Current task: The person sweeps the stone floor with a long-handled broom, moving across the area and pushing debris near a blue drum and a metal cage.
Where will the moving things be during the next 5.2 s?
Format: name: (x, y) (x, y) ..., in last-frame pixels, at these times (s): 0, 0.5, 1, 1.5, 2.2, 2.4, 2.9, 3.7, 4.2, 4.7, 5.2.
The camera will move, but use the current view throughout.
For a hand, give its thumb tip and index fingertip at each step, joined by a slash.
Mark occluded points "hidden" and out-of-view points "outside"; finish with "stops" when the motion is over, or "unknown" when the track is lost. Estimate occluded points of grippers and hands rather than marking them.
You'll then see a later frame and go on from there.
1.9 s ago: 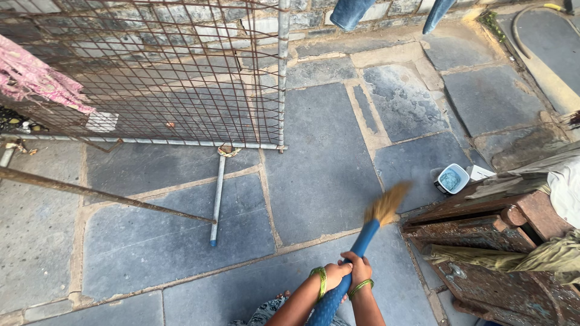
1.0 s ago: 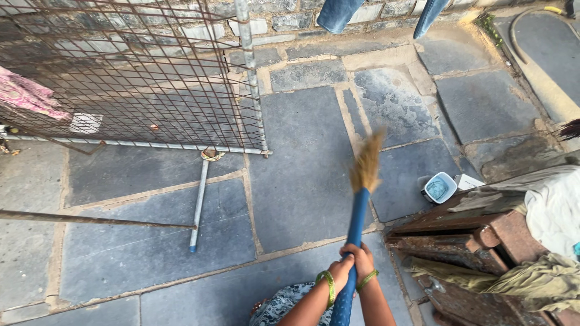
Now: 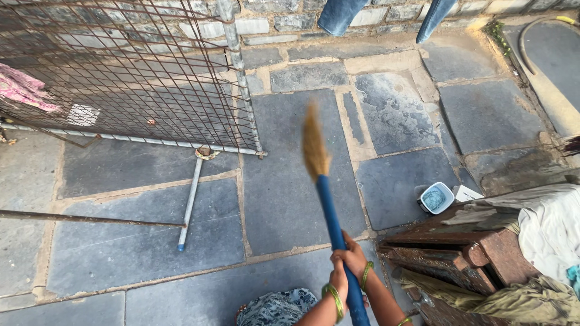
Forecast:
grass broom with blue handle: (328, 208) (313, 224) (334, 219) (338, 234) (308, 263) (309, 279) (357, 269) (348, 227) (368, 212) (347, 209) (374, 203)
left hand: (338, 259)/(355, 276) (318, 263)/(343, 273) (348, 270)/(369, 288) (342, 270)/(362, 288) (341, 306)/(355, 320) outside (352, 315)/outside (357, 264)/(370, 280) (373, 254)/(383, 273) (355, 242)/(372, 258) (370, 228)/(380, 246)
right hand: (333, 255)/(342, 230) (320, 264)/(327, 239) (345, 271)/(351, 240) (343, 275)/(350, 252) (334, 319)/(332, 286) outside/(330, 309) (353, 316)/(366, 290) (357, 270)/(360, 248) (369, 251)/(378, 230) (356, 243)/(358, 223) (368, 225)/(368, 220)

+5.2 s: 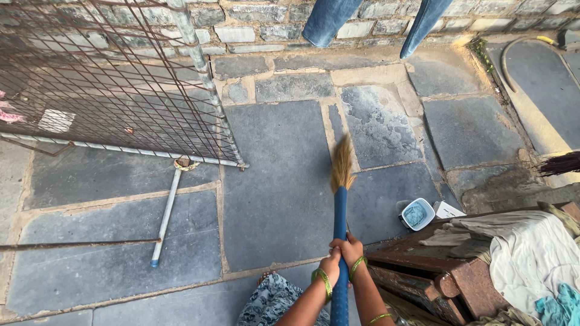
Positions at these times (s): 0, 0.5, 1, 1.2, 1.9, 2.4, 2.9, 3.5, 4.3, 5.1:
grass broom with blue handle: (341, 220) (284, 198) (303, 200) (312, 197) (265, 191) (319, 179) (295, 152) (324, 157) (290, 149) (332, 140)
left hand: (336, 246)/(345, 265) (299, 220)/(301, 231) (305, 223)/(306, 242) (310, 222)/(309, 240) (282, 211)/(288, 223) (319, 199)/(322, 213) (315, 176)/(318, 187) (340, 176)/(336, 187) (318, 170)/(322, 181) (342, 164)/(342, 176)
right hand: (333, 244)/(335, 237) (283, 226)/(283, 227) (298, 227)/(294, 230) (301, 225)/(300, 224) (275, 222)/(278, 212) (312, 204)/(312, 203) (304, 183)/(310, 173) (329, 183)/(332, 180) (309, 175)/(310, 166) (332, 167)/(337, 164)

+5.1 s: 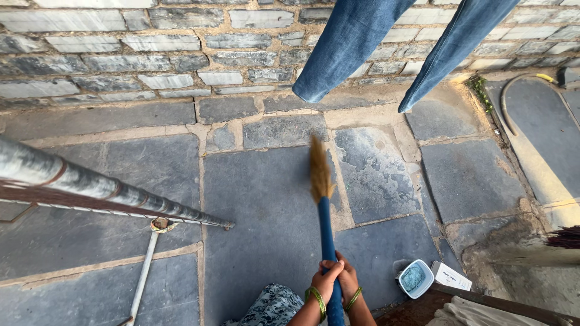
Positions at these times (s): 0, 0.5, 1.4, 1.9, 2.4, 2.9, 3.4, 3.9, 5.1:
grass broom with blue handle: (326, 225) (284, 214) (298, 207) (239, 215) (262, 193) (246, 176) (255, 185) (228, 173) (271, 166)
left hand: (338, 261)/(338, 269) (311, 253)/(312, 255) (309, 243)/(314, 250) (281, 238)/(290, 238) (291, 210)/(302, 216) (296, 194)/(304, 198) (285, 202)/(301, 202) (273, 192)/(287, 192) (288, 184)/(288, 195)
right hand: (326, 264)/(332, 251) (298, 260)/(304, 240) (298, 245)/(309, 229) (272, 249)/(267, 225) (287, 218)/(283, 200) (289, 203)/(277, 184) (284, 207)/(275, 190) (269, 203)/(257, 181) (278, 191)/(283, 183)

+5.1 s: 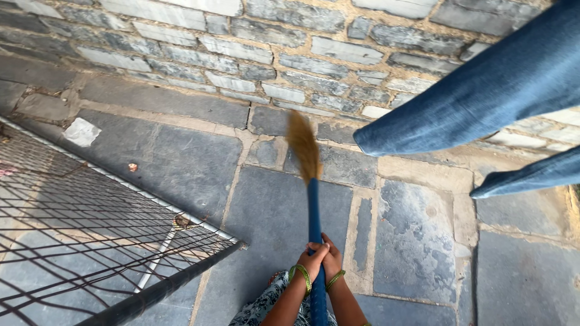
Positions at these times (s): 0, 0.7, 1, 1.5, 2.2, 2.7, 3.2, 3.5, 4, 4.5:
grass broom with blue handle: (314, 215) (313, 232) (303, 244) (368, 274) (310, 255) (335, 268) (337, 265) (303, 262) (350, 279) (322, 262)
left hand: (325, 243)/(321, 249) (323, 277)/(322, 279) (315, 282)/(315, 285) (368, 309)/(358, 311) (320, 301)/(320, 304) (338, 301)/(336, 303) (334, 310)/(330, 314) (310, 307)/(311, 308) (344, 313)/(341, 318) (326, 312)/(325, 310)
right hand: (312, 246)/(321, 234) (307, 275)/(319, 257) (303, 288)/(311, 267) (354, 303)/(364, 290) (306, 303)/(318, 280) (326, 298)/(337, 283) (319, 301)/(337, 286) (298, 311)/(309, 289) (333, 308)/(346, 297) (311, 312)/(327, 289)

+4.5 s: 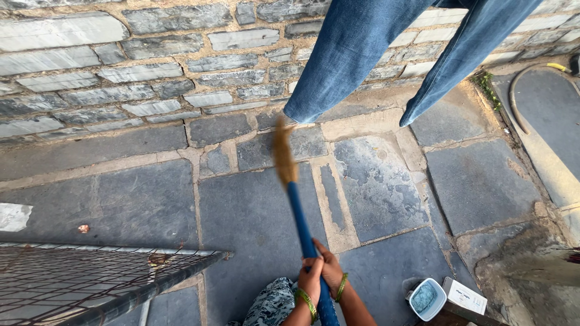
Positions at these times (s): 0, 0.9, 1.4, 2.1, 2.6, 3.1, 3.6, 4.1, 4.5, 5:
grass broom with blue handle: (300, 218) (339, 225) (301, 221) (363, 241) (350, 281) (345, 252) (338, 292) (314, 246) (340, 262) (329, 273)
left hand: (320, 258)/(320, 259) (342, 254)/(342, 265) (320, 254)/(321, 258) (357, 266)/(352, 271) (346, 297)/(339, 307) (351, 268)/(342, 278) (342, 299)/(333, 303) (324, 261)/(314, 268) (340, 280)/(324, 280) (325, 292)/(325, 302)
right hand: (306, 262)/(313, 239) (328, 252)/(341, 240) (309, 258)/(313, 240) (345, 262)/(358, 258) (338, 288)/(332, 286) (338, 263)/(332, 264) (330, 290)/(318, 288) (306, 255)/(300, 257) (325, 271)/(322, 269) (313, 286)/(310, 287)

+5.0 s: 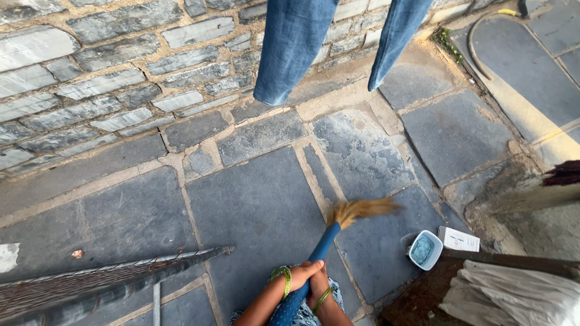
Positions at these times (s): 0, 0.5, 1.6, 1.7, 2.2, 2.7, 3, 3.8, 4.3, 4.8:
grass broom with blue handle: (323, 246) (327, 244) (305, 264) (313, 259) (353, 304) (342, 265) (374, 253) (380, 237) (411, 228) (401, 235)
left hand: (321, 264)/(324, 275) (336, 265)/(327, 272) (312, 283)/(305, 289) (323, 284)/(313, 289) (356, 317)/(345, 320) (348, 288)/(345, 296) (381, 284)/(370, 289) (393, 255)/(380, 266) (418, 249)/(404, 257) (413, 254)/(397, 265)
right hand: (309, 262)/(307, 263) (319, 267)/(326, 253) (297, 280)/(292, 281) (306, 281)/(302, 279) (343, 307)/(334, 307) (334, 285)/(330, 284) (363, 279)/(358, 274) (372, 252)/(371, 252) (397, 247)/(397, 243) (393, 251)/(387, 251)

